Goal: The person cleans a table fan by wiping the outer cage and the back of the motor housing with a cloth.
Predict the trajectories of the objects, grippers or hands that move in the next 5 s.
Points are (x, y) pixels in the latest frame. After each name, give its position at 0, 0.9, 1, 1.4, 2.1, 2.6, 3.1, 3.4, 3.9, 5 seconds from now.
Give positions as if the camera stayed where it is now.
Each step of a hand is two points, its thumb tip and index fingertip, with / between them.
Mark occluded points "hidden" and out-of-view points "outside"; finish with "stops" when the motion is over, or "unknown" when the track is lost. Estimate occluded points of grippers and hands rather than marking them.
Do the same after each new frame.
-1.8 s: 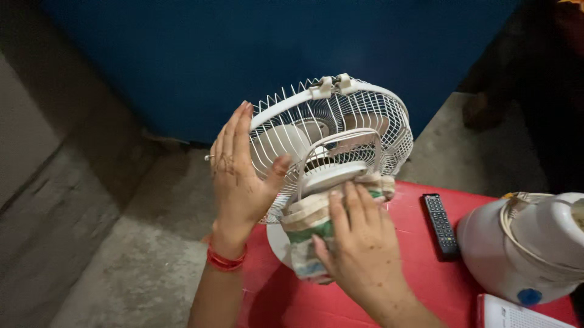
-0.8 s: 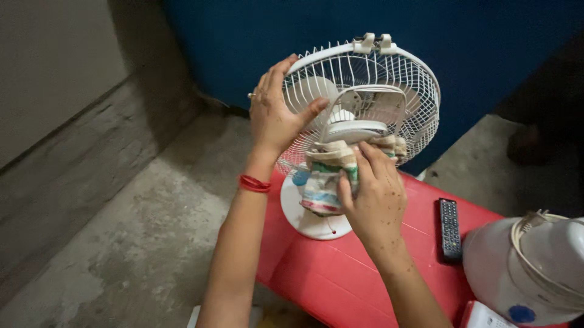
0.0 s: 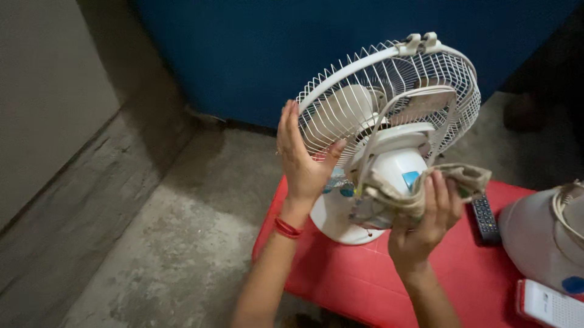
white table fan: (379, 135) (373, 138) (375, 137) (369, 139) (378, 135) (387, 142) (388, 148) (388, 145) (411, 155) (425, 160)
striped cloth: (411, 196) (417, 220) (409, 226) (416, 233) (412, 208) (451, 197) (417, 204) (400, 170) (430, 175) (489, 183)
left hand: (346, 143)/(294, 105) (388, 218)/(399, 183) (389, 220)/(400, 184) (380, 207)/(388, 184) (334, 133)/(299, 104) (351, 167)/(329, 151) (325, 118)/(328, 99) (348, 121)/(354, 88) (389, 150)/(365, 103) (406, 150)/(400, 135)
right hand: (404, 203)/(427, 179) (403, 219)/(406, 219) (396, 226)/(399, 223) (416, 227)/(425, 229) (380, 211)/(411, 196) (455, 195)/(462, 188) (423, 211)/(443, 190) (395, 173)/(421, 138) (432, 160)/(477, 114) (506, 153)/(501, 117)

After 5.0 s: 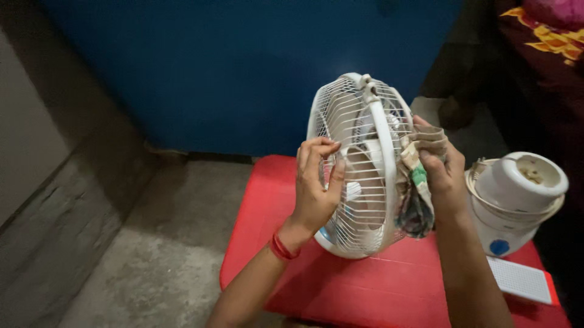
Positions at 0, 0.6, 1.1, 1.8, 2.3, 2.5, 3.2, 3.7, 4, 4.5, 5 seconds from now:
white table fan: (363, 166) (370, 180) (368, 178) (358, 166) (357, 165) stops
striped cloth: (420, 178) (413, 216) (405, 227) (444, 188) (427, 207) (427, 206) (444, 176) (440, 172) (449, 169) (432, 165) (440, 158)
left hand: (343, 161)/(337, 148) (356, 149)/(349, 109) (379, 112)/(377, 93) (382, 97)/(355, 97) (319, 102)/(311, 95) (307, 111)/(307, 103) (325, 143)/(294, 117) (350, 159)/(302, 118) (340, 157)/(293, 118) (323, 177)/(274, 131) (332, 183)/(276, 140)
right hand: (426, 151)/(419, 120) (427, 203)/(437, 163) (396, 224)/(436, 182) (444, 181)/(454, 148) (436, 200)/(447, 172) (423, 201)/(451, 172) (457, 163)/(459, 134) (451, 155)/(451, 133) (480, 167)/(479, 137) (447, 150)/(448, 132) (457, 140)/(458, 125)

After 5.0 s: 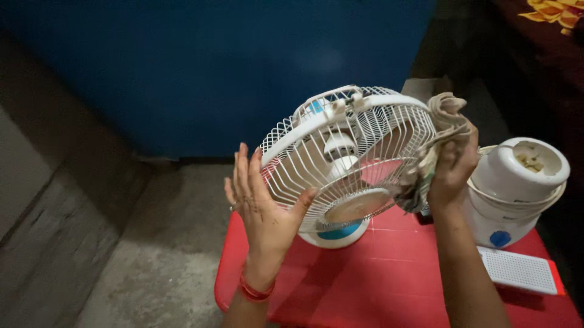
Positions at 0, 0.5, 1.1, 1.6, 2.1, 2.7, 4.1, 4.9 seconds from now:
striped cloth: (433, 153) (397, 142) (381, 134) (404, 136) (388, 139) (411, 145) (429, 156) (420, 151)
left hand: (319, 191)/(255, 149) (360, 176)/(299, 123) (352, 163)/(296, 117) (355, 162)/(296, 118) (366, 164)/(316, 113) (371, 162)/(314, 111) (378, 161)/(317, 112) (374, 163)/(316, 117)
right hand: (451, 134)/(451, 116) (386, 146)/(400, 122) (385, 129)/(389, 98) (420, 119)/(421, 90) (389, 130)/(390, 101) (435, 120)/(428, 99) (457, 141)/(447, 111) (446, 141)/(442, 115)

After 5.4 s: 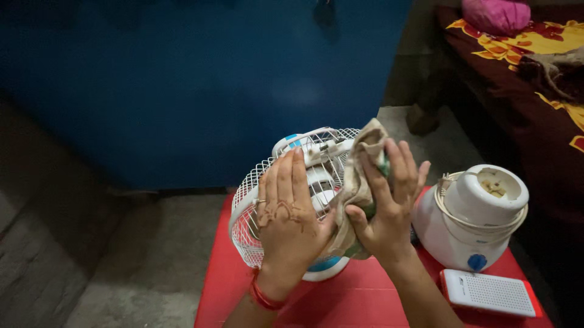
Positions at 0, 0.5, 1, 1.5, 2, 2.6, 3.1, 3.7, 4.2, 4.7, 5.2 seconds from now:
white table fan: (319, 200) (321, 203) (308, 205) (307, 210) (306, 210) (318, 204) (318, 204) (330, 201) (331, 205) (320, 205) (317, 204)
striped cloth: (360, 187) (360, 188) (297, 186) (333, 202) (337, 185) (289, 202) (295, 203) (279, 213) (281, 214) (260, 229) (263, 223)
left hand: (338, 198)/(295, 151) (318, 197)/(302, 150) (275, 214)/(259, 175) (276, 219)/(260, 178) (280, 224)/(263, 181) (249, 225)/(249, 193) (235, 241)/(250, 196) (234, 247)/(223, 198) (232, 254)/(220, 200) (241, 235)/(213, 218) (219, 273)/(220, 222)
right hand: (345, 205)/(360, 158) (361, 186)/(364, 171) (296, 194)/(293, 175) (315, 208)/(328, 197) (337, 185)/(336, 158) (275, 222)/(293, 185) (286, 204)/(290, 176) (261, 235)/(259, 209) (257, 228)/(261, 208) (237, 250)/(225, 221) (240, 251)/(236, 226)

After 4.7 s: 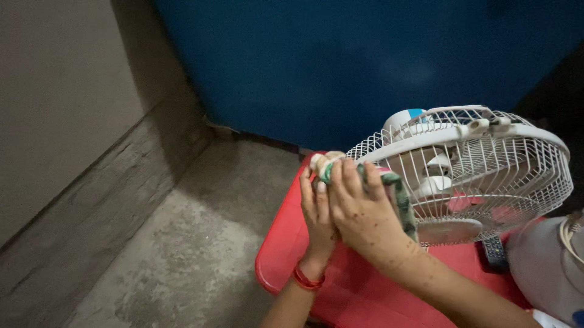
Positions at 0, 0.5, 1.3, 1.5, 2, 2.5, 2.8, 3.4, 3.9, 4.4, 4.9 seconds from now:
white table fan: (443, 180) (446, 177) (445, 175) (448, 178) (443, 181) (445, 181) (441, 181) (446, 170) (448, 173) (445, 171) (444, 168)
striped cloth: (365, 187) (369, 183) (356, 199) (357, 192) (350, 207) (349, 198) (348, 207) (354, 209) (354, 207) (354, 210) (360, 221)
left hand: (345, 187)/(322, 163) (326, 213)/(324, 169) (346, 204)/(327, 181) (314, 205)/(330, 184) (341, 216)/(326, 195) (344, 218)/(331, 200) (345, 215)/(340, 198) (343, 216)/(335, 195) (316, 207)/(335, 191) (309, 204)/(331, 186) (306, 204)/(331, 194)
right hand: (336, 200)/(333, 169) (338, 202)/(340, 177) (334, 213)/(325, 183) (343, 214)/(333, 183) (330, 218)/(323, 187) (343, 213)/(332, 183) (325, 222)/(319, 195) (334, 225)/(319, 196) (336, 218)/(324, 187) (336, 222)/(321, 192) (341, 228)/(329, 204)

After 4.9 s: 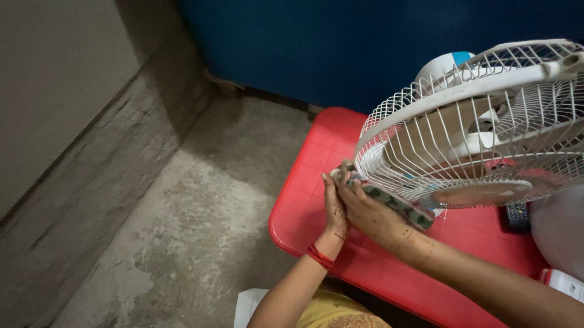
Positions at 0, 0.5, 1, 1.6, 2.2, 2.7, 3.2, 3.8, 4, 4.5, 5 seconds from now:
white table fan: (478, 137) (478, 137) (479, 137) (482, 140) (480, 143) (484, 145) (483, 146) (477, 144) (470, 143) (469, 143) (465, 144)
striped cloth: (380, 194) (378, 191) (368, 183) (387, 204) (387, 206) (393, 213) (400, 217) (402, 217) (402, 219) (414, 221) (417, 241)
left hand: (320, 175)/(346, 164) (326, 176)/(346, 168) (316, 174)/(338, 161) (336, 179)/(359, 175) (338, 177)/(360, 173) (348, 184)/(373, 186) (350, 184)/(367, 179) (354, 186)/(368, 180) (355, 194)/(370, 192) (365, 198)/(382, 194) (389, 219)/(399, 220)
right hand: (358, 201)/(347, 176) (355, 200)/(339, 176) (356, 200)/(340, 180) (377, 217)/(358, 196) (379, 221)/(360, 203) (388, 226)/(369, 213) (397, 231)/(377, 216) (398, 236)/(381, 220) (399, 239)/(384, 221) (409, 239)/(400, 223) (431, 236)/(431, 225)

